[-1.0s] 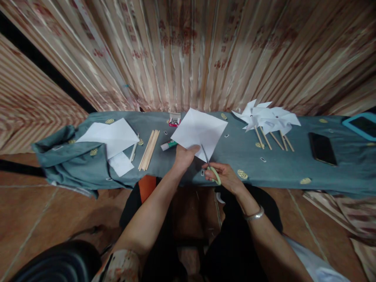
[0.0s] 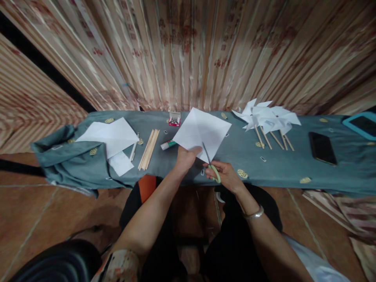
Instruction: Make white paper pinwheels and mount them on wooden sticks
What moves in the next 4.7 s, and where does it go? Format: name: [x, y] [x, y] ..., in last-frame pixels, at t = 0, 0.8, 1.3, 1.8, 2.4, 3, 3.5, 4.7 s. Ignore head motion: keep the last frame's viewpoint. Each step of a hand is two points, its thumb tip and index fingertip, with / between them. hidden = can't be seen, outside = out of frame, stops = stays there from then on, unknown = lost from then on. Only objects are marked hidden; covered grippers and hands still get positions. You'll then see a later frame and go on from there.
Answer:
white paper square with slits: [202, 133] [205, 136] [206, 136] [205, 137] [205, 137] [204, 137] [196, 132] [215, 160]
green-handled scissors: [211, 164] [212, 163] [212, 163] [212, 163] [212, 163] [212, 162] [215, 168] [244, 153]
left hand: [202, 148]/[198, 144] [204, 151]/[200, 147] [205, 151]/[201, 148] [205, 151]/[201, 148] [205, 150]/[201, 147] [205, 150]/[202, 147] [198, 146]/[193, 141] [206, 166]/[204, 163]
right hand: [203, 172]/[202, 169] [205, 170]/[206, 172] [204, 169]/[206, 171] [204, 170]/[205, 171] [204, 169]/[205, 172] [203, 170]/[204, 170] [211, 177]/[210, 175] [232, 156]/[232, 154]

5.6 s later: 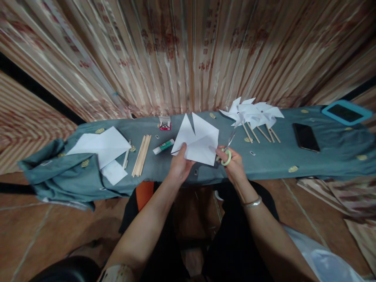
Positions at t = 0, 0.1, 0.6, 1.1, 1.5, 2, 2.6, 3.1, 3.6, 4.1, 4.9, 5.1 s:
white paper square with slits: [197, 140] [192, 137] [185, 130] [189, 133] [190, 133] [189, 133] [189, 133] [192, 135] [195, 137] [195, 137] stops
green-handled scissors: [227, 149] [225, 152] [214, 170] [212, 171] [212, 170] [211, 168] [211, 168] stops
left hand: [188, 141]/[188, 140] [183, 139]/[184, 137] [174, 135]/[175, 132] [178, 137]/[179, 132] [180, 137]/[180, 133] [179, 137]/[179, 132] [179, 137]/[179, 133] [182, 139]/[182, 135] [185, 141]/[185, 136] [185, 141]/[186, 137] [187, 143]/[188, 140] [188, 142]/[188, 140]
right hand: [215, 151]/[217, 149] [215, 154]/[214, 151] [212, 175]/[204, 173] [209, 175]/[202, 173] [208, 175]/[202, 173] [207, 176]/[203, 174] [207, 176]/[203, 174] [207, 176]/[204, 173] stops

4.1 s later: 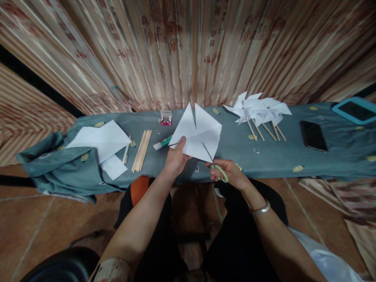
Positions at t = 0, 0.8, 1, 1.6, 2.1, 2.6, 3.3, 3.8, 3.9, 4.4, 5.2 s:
white paper square with slits: [197, 133] [199, 135] [199, 136] [200, 136] [201, 136] [200, 136] [200, 136] [191, 133] [188, 133] [197, 149] [205, 140]
green-handled scissors: [214, 163] [214, 163] [214, 163] [214, 163] [214, 162] [215, 163] [214, 162] [213, 165] [215, 167] [236, 150] [231, 143]
left hand: [186, 137]/[187, 133] [189, 138]/[189, 135] [189, 138]/[190, 135] [190, 139]/[191, 136] [190, 139]/[191, 135] [190, 139]/[191, 135] [190, 139]/[190, 134] [181, 136]/[181, 131] [178, 135]/[177, 130] [186, 145]/[185, 143] [185, 142]/[194, 139]
right hand: [208, 172]/[205, 169] [208, 173]/[207, 169] [207, 173]/[207, 170] [207, 173]/[206, 170] [207, 173]/[208, 171] [207, 172]/[208, 172] [207, 172]/[208, 172] [208, 174]/[208, 173] [211, 176]/[211, 175] [226, 155]/[227, 150] [217, 145]/[220, 144]

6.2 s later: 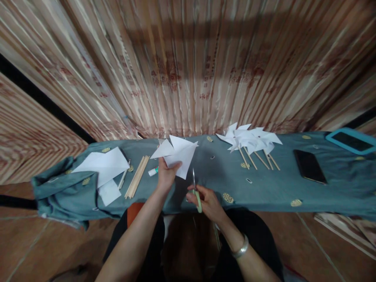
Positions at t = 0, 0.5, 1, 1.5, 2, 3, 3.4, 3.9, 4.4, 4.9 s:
white paper square with slits: [176, 154] [178, 154] [182, 156] [182, 156] [183, 155] [182, 156] [182, 156] [182, 155] [188, 159] [190, 160]
green-handled scissors: [196, 192] [196, 200] [193, 196] [194, 195] [194, 195] [194, 195] [194, 195] [194, 195] [196, 192] [197, 191]
left hand: [183, 162]/[171, 154] [185, 164]/[174, 155] [188, 166]/[178, 158] [187, 166]/[176, 156] [188, 167]/[177, 157] [188, 167]/[178, 158] [187, 166]/[177, 156] [184, 166]/[179, 156] [189, 170]/[185, 164] [190, 171]/[187, 165]
right hand: [187, 196]/[188, 192] [189, 205]/[188, 208] [186, 201]/[186, 203] [186, 200]/[187, 203] [186, 199]/[187, 203] [184, 202]/[188, 203] [184, 203]/[188, 203] [185, 201]/[189, 202] [187, 198]/[189, 199] [188, 197]/[190, 195]

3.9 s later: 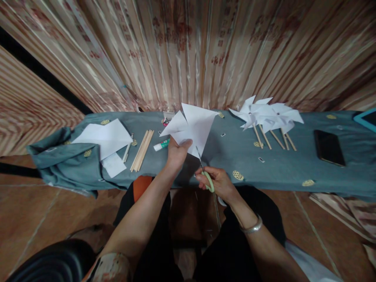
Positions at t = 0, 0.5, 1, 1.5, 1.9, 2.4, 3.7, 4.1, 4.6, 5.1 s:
white paper square with slits: [190, 128] [197, 132] [199, 134] [199, 134] [200, 135] [201, 135] [202, 135] [201, 135] [198, 135] [191, 136]
green-handled scissors: [203, 170] [205, 168] [206, 166] [207, 166] [208, 165] [208, 165] [208, 165] [208, 165] [207, 169] [234, 165]
left hand: [192, 140]/[186, 130] [197, 144]/[192, 138] [199, 146]/[194, 140] [200, 147]/[195, 141] [201, 149]/[196, 143] [201, 150]/[196, 144] [202, 149]/[198, 146] [202, 150]/[197, 144] [199, 147]/[194, 140] [194, 145]/[189, 138]
right hand: [195, 176]/[196, 177] [196, 173]/[197, 174] [197, 172]/[197, 171] [197, 172]/[200, 164] [197, 172]/[201, 165] [197, 171]/[201, 165] [197, 170]/[201, 166] [197, 170]/[203, 169] [198, 176]/[202, 169] [226, 171]/[233, 164]

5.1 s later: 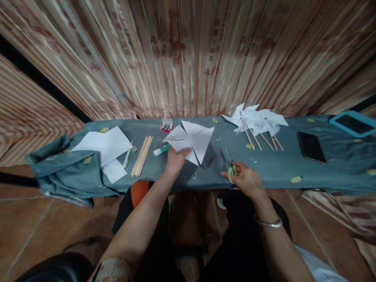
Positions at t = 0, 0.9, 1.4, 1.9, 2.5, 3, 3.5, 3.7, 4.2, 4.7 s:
white paper square with slits: [189, 140] [206, 155] [204, 155] stops
green-handled scissors: [230, 166] [241, 152] stops
left hand: [192, 149]/[187, 142] [195, 161]/[199, 151] [203, 169]/[206, 162] [203, 169]/[207, 162] [203, 169]/[207, 162] [204, 169]/[207, 162] [203, 169]/[207, 163] [202, 169]/[207, 162] [203, 170]/[207, 162] [170, 155]/[168, 142]
right hand: [223, 172]/[229, 165] [238, 156]/[241, 153] [226, 158]/[221, 156] [215, 168]/[206, 165] [214, 170]/[205, 166] [218, 175]/[208, 175] [224, 165]/[217, 162] [215, 154]/[218, 146] [217, 149]/[219, 143] [213, 149]/[214, 143]

